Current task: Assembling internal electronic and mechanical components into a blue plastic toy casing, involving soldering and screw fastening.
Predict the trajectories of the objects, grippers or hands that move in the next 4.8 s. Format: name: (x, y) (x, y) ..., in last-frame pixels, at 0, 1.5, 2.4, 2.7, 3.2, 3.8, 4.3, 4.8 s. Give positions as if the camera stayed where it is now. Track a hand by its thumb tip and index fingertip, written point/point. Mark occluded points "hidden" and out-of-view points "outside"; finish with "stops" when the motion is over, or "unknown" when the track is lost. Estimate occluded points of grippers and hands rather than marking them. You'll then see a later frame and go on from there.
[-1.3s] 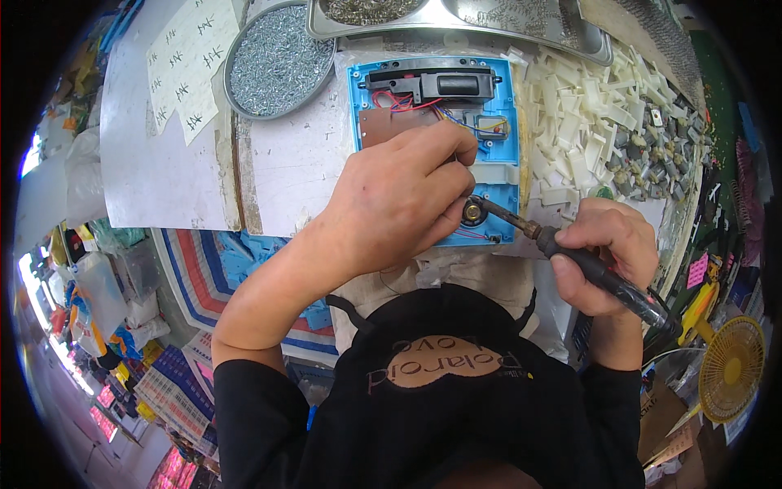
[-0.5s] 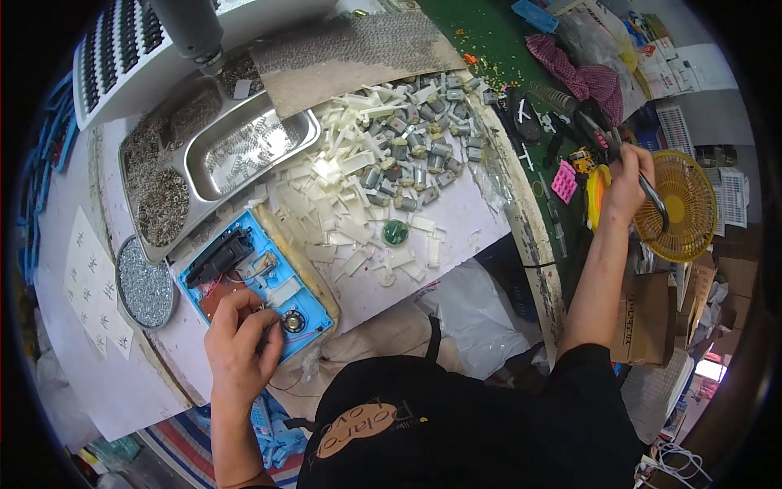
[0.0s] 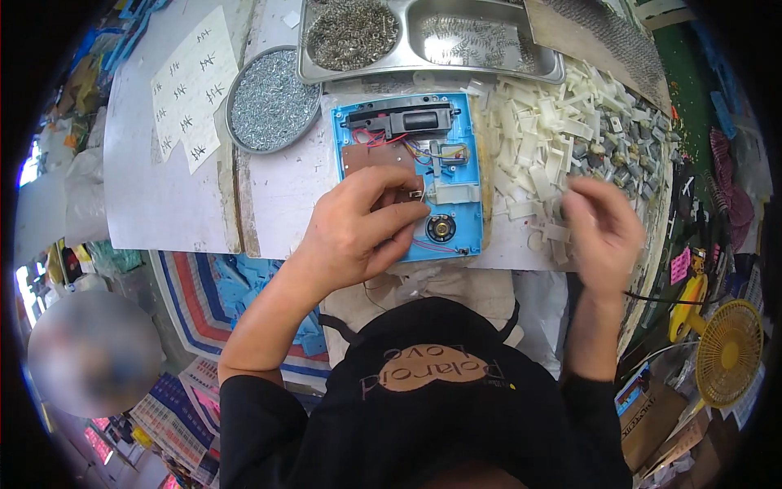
blue plastic back cover: (723, 115) (723, 115) (723, 115) (723, 115) (721, 124) (671, 214) (427, 177) (406, 179)
left hand: (398, 223)/(423, 208) (435, 181)/(447, 153) (415, 154)/(421, 143) (413, 165)/(407, 148) (428, 154)/(422, 128) (484, 189)/(483, 107) (394, 202)/(333, 119) (373, 201)/(335, 139)
right hand: (578, 197)/(580, 181) (471, 150)/(488, 144) (705, 100)/(706, 99) (700, 120)/(708, 118) (714, 80)/(716, 83) (725, 219)/(689, 83) (485, 227)/(516, 150) (471, 239)/(474, 156)

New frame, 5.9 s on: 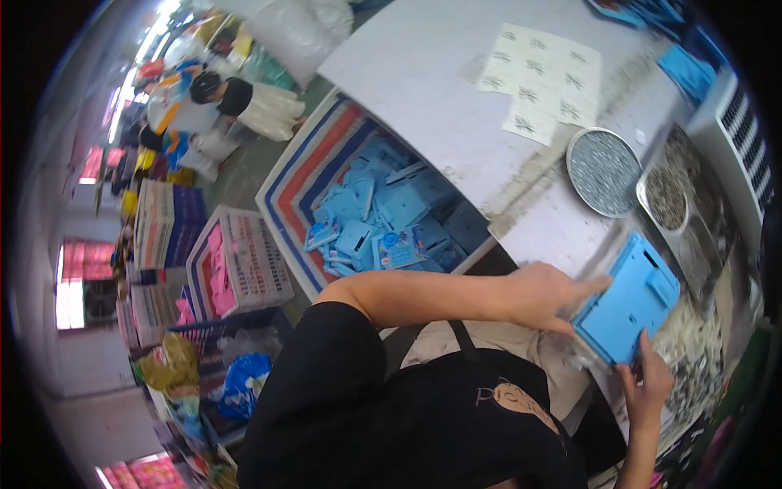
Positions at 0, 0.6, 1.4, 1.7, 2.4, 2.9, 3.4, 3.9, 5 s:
left hand: (566, 338)/(604, 276) (566, 323)/(601, 276) (587, 164)/(584, 159) (598, 192)/(593, 190) (623, 249)/(609, 240) (622, 247)/(612, 239) (627, 253)/(614, 242) (636, 318)/(619, 326) (623, 251)/(614, 242)
right hand: (618, 367)/(645, 329) (619, 368)/(634, 346) (602, 163)/(601, 160) (596, 150)/(608, 153) (676, 279)/(677, 276) (671, 278)/(674, 278) (687, 300)/(692, 292) (627, 329)/(637, 319) (661, 329)/(661, 324)

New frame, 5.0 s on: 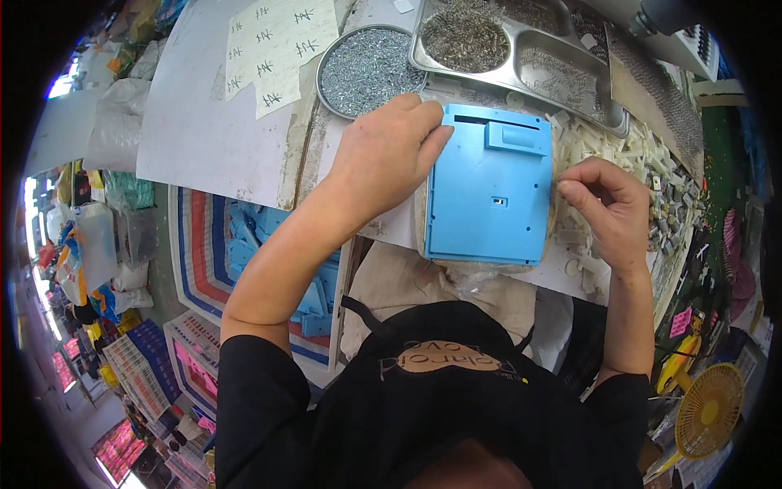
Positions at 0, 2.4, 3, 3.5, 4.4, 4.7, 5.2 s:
gray electric screwdriver: (667, 11) (676, 41) (634, 80) (682, 149) (668, 161) (677, 161) (699, 227)
left hand: (446, 134)/(431, 131) (341, 85)/(337, 83) (365, 89)/(364, 81) (448, 147)/(445, 139) (478, 207)/(450, 205) (500, 209)/(487, 203) (477, 211)/(474, 198)

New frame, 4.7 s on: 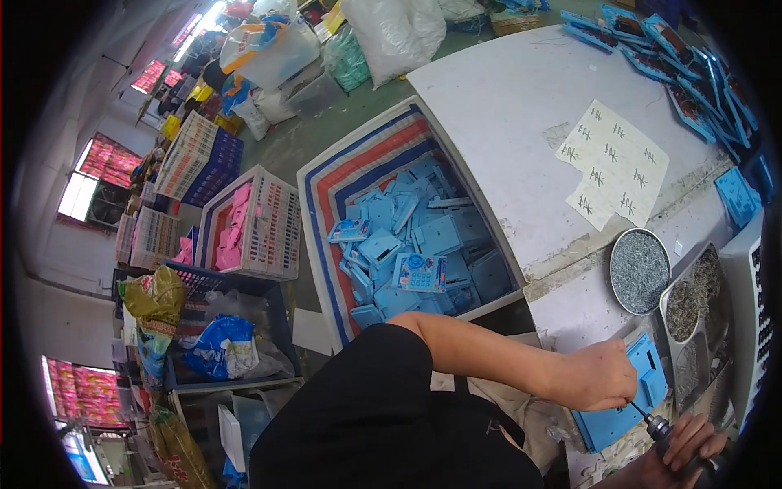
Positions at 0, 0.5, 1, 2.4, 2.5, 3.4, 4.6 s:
gray electric screwdriver: (694, 455) (694, 458) (714, 386) (713, 413) (712, 418) (685, 470) outside
left hand: (618, 411)/(617, 403) (611, 401)/(619, 396) (609, 340)/(609, 335) (626, 357)/(625, 341) (631, 360)/(632, 345) (609, 404)/(617, 407) (640, 243)/(628, 234)
right hand: (696, 474)/(707, 450) (692, 472)/(703, 447) (701, 374)/(701, 360) (711, 431)/(718, 399) (711, 438)/(719, 405) outside/(690, 468) outside

